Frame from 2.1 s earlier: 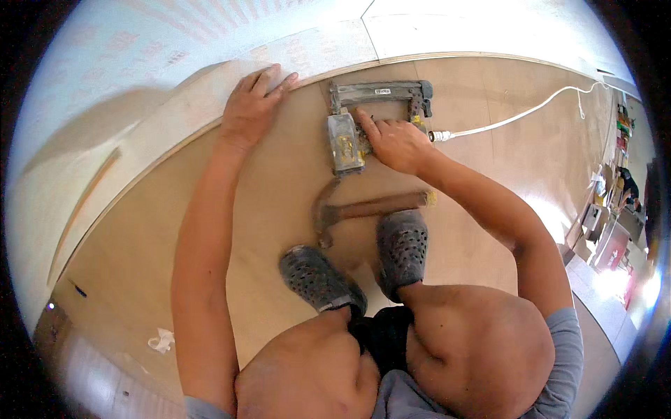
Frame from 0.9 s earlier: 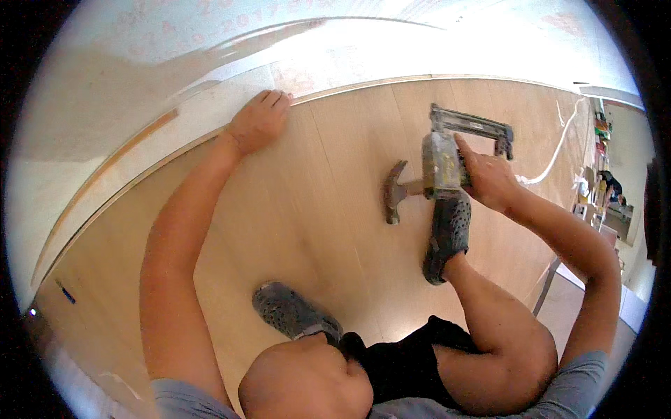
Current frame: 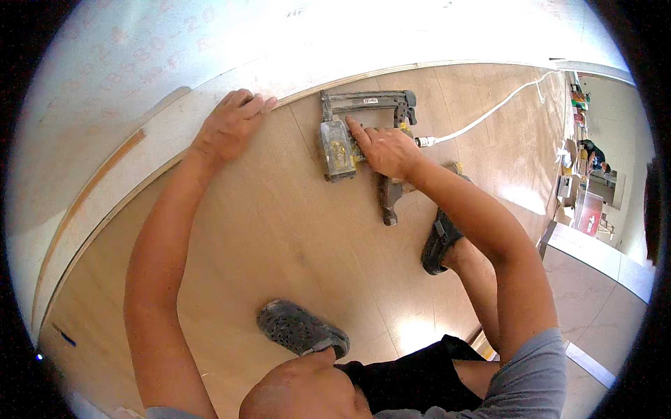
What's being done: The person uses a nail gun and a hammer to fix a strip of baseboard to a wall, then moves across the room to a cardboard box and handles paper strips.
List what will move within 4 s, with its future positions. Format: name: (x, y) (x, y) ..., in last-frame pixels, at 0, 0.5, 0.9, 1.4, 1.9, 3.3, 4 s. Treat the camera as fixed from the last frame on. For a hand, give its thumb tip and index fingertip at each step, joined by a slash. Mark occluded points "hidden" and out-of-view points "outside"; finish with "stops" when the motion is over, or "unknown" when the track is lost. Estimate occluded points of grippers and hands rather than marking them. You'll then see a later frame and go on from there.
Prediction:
grey pneumatic nail gun: (359, 126) (358, 127) (356, 127) (351, 126) (350, 127) (346, 125) (343, 122)
long thin baseboard strip: (183, 156) (176, 160) (177, 159) (179, 155) (184, 152) (169, 149) (172, 146)
left hand: (252, 122)/(274, 100) (250, 123)/(271, 100) (248, 123)/(270, 100) (260, 116)/(281, 94) (272, 110)/(290, 90) (239, 116)/(254, 91) (238, 113)/(257, 88)
right hand: (370, 148)/(354, 117) (365, 147)/(354, 118) (365, 144)/(356, 121) (362, 152)/(347, 119) (361, 151)/(349, 120) (356, 148)/(340, 118) (355, 143)/(340, 116)

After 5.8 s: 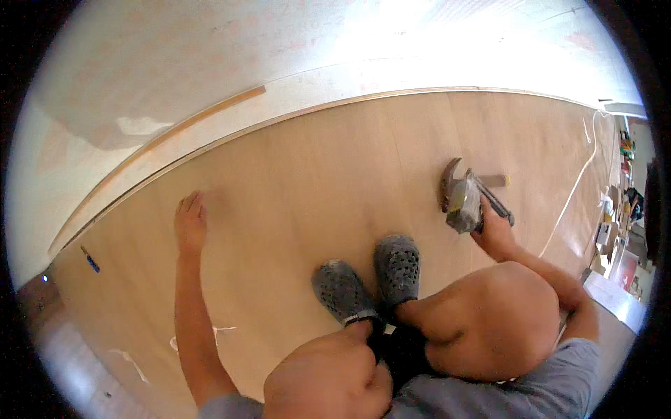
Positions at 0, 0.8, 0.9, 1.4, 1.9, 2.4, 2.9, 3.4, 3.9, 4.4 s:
grey pneumatic nail gun: (472, 203) (410, 335) (403, 347) (370, 389) (428, 311) (376, 183) (373, 186) (376, 184) (367, 168) (367, 168)
long thin baseboard strip: (231, 137) (231, 137) (231, 137) (238, 109) (234, 109) (216, 114) (232, 109) (251, 112) (285, 132) (296, 141)
left hand: (207, 208)/(206, 196) (196, 152)/(202, 152) (199, 138)/(207, 137) (210, 111)/(219, 113) (216, 114)/(222, 115) (216, 123)/(221, 104) (219, 122)/(233, 106) (269, 114)/(275, 95) (301, 129)/(303, 112) (311, 137)/(313, 120)
right hand: (474, 235)/(485, 197) (437, 271)/(466, 237) (436, 282)/(469, 253) (364, 387)/(384, 394) (408, 302)/(444, 292) (365, 210)/(387, 173) (364, 218)/(380, 177) (364, 208)/(381, 175) (367, 188)/(361, 157) (370, 189)/(361, 161)

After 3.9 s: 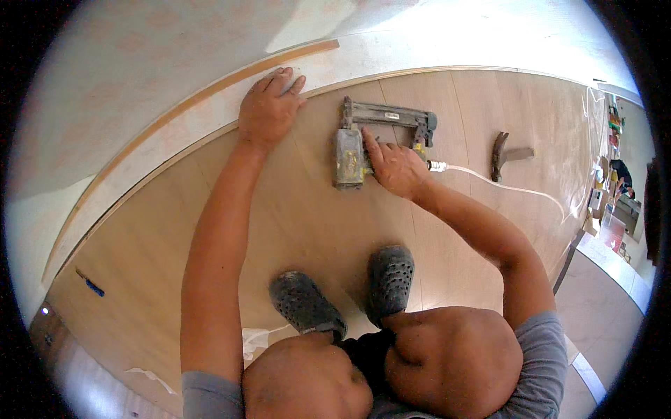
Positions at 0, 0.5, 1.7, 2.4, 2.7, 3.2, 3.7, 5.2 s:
long thin baseboard strip: (285, 102) (298, 111) (296, 113) (312, 101) (321, 101) (322, 102) (319, 106) (349, 92)
left hand: (300, 101)/(302, 82) (311, 108)/(314, 89) (312, 111)/(315, 91) (304, 109)/(301, 86) (307, 109)/(301, 87) (307, 108)/(301, 89) (304, 111)/(299, 94) (300, 109)/(292, 86)

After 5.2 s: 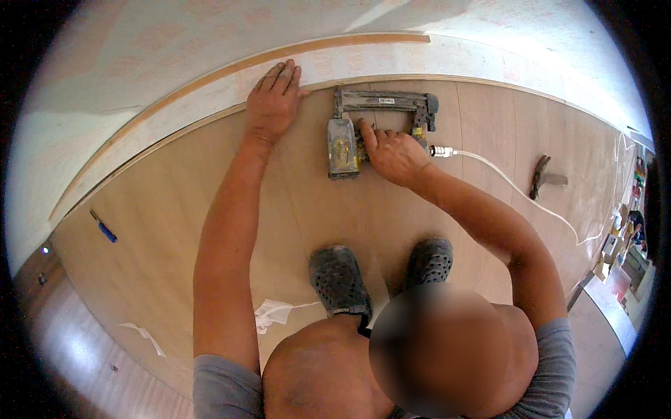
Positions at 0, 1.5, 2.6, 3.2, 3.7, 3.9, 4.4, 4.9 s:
grey pneumatic nail gun: (371, 126) (368, 120) (376, 150) (354, 182) stops
claw hammer with wooden handle: (547, 178) (547, 178) (547, 178) (531, 171) (471, 185) (385, 211) (379, 195) (299, 239)
long thin baseboard strip: (351, 81) (300, 85) (311, 68) (292, 81) (292, 81) (292, 81) (268, 82) (256, 46)
left hand: (304, 92)/(298, 69) (250, 99)/(243, 80) (256, 84)/(250, 65) (180, 257)/(176, 248) (154, 276)/(151, 271) (148, 221)/(151, 221) (169, 121)/(171, 122) (145, 109)/(146, 110)
right hand: (377, 147)/(368, 121) (375, 140)/(372, 115) (366, 183)/(369, 140) (525, 175)/(528, 158) (461, 182)/(468, 170) (401, 202)/(412, 179) (402, 190)/(407, 175) (350, 228)/(351, 203)

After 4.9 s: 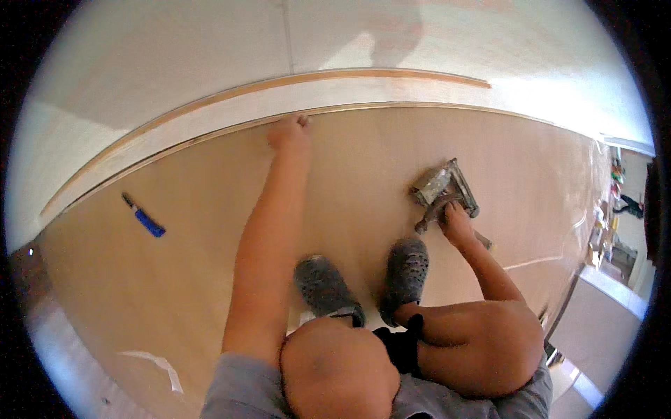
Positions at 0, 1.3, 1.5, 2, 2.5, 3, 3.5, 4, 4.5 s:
claw hammer with wooden handle: (447, 214) (457, 216) (457, 216) (456, 215) (421, 211) (388, 205) (326, 157) (337, 154) (404, 135)
long thin baseboard strip: (414, 105) (425, 112) (425, 112) (423, 111) (420, 111) (424, 112) (424, 112) (424, 112) (434, 110)
left hand: (297, 115)/(295, 116) (264, 128)/(270, 135) (264, 127)/(271, 133) (266, 123)/(272, 130) (267, 124)/(269, 132) (273, 123)/(273, 133) (269, 120)/(273, 133) (267, 122)/(272, 133) (262, 124)/(267, 135)
right hand: (444, 223)/(446, 206) (452, 226)/(456, 213) (452, 225)/(456, 214) (452, 226)/(455, 208) (409, 230)/(422, 218) (383, 224)/(385, 207) (331, 171)/(336, 155) (343, 170)/(349, 154) (401, 155)/(407, 142)

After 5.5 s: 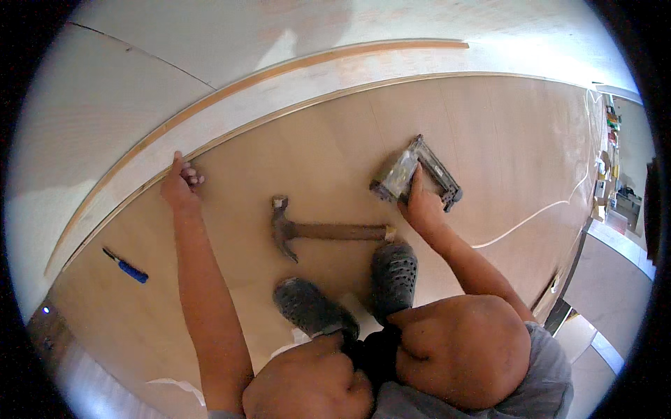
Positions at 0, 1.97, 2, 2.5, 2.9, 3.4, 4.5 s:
grey pneumatic nail gun: (415, 176) (347, 140) (347, 140) (349, 142) (347, 144) (354, 137) (347, 144)
long thin baseboard strip: (367, 87) (368, 85) (368, 85) (353, 92) (340, 95) (330, 91) (329, 99)
left hand: (177, 154)/(185, 164) (179, 152)/(187, 163) (179, 152)/(187, 163) (169, 163)/(178, 172) (157, 171)/(166, 180) (155, 165)/(163, 174) (154, 177)/(161, 185)
right hand: (402, 201)/(420, 162) (350, 162)/(345, 135) (350, 162)/(345, 134) (354, 161)/(349, 136) (354, 162)/(350, 137) (358, 162)/(359, 127) (354, 171)/(355, 127)

